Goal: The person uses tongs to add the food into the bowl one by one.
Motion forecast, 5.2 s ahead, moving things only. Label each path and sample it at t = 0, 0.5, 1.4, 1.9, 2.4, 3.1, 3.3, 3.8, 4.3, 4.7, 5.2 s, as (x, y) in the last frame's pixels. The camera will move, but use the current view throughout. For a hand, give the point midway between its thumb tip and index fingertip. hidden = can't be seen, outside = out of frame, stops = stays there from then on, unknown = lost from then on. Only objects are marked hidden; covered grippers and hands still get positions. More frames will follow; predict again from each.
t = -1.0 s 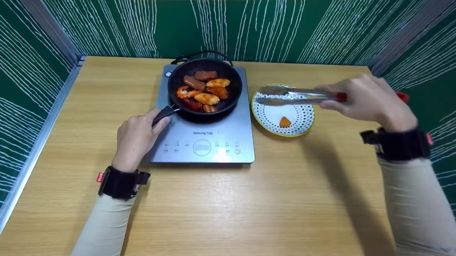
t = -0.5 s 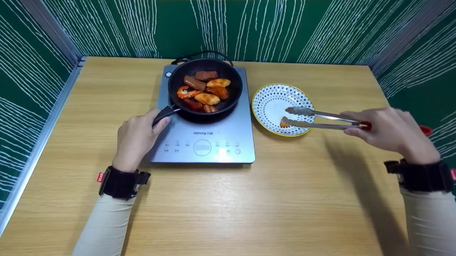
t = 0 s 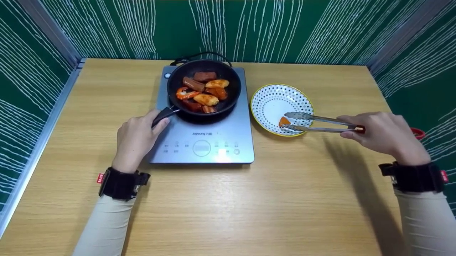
metal tongs with red handles: (350, 127) (347, 127) (336, 114) (309, 92) (290, 81) (274, 74) (271, 72) (264, 74) (279, 73) (304, 85) (318, 105)
small orange food chunk: (284, 122) (286, 118) (272, 104) (242, 90) (226, 92) (223, 95) (224, 94) (222, 96) (219, 105) stops
right hand: (347, 127) (346, 126) (335, 114) (308, 93) (289, 84) (276, 82) (276, 80) (271, 82) (276, 81) (304, 86) (321, 101)

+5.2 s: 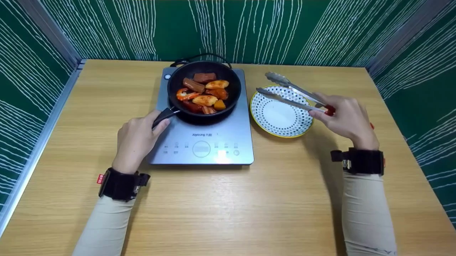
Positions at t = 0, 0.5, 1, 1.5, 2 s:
metal tongs with red handles: (317, 105) (315, 117) (311, 118) (308, 117) (307, 118)
right hand: (320, 101) (318, 113) (314, 116) stops

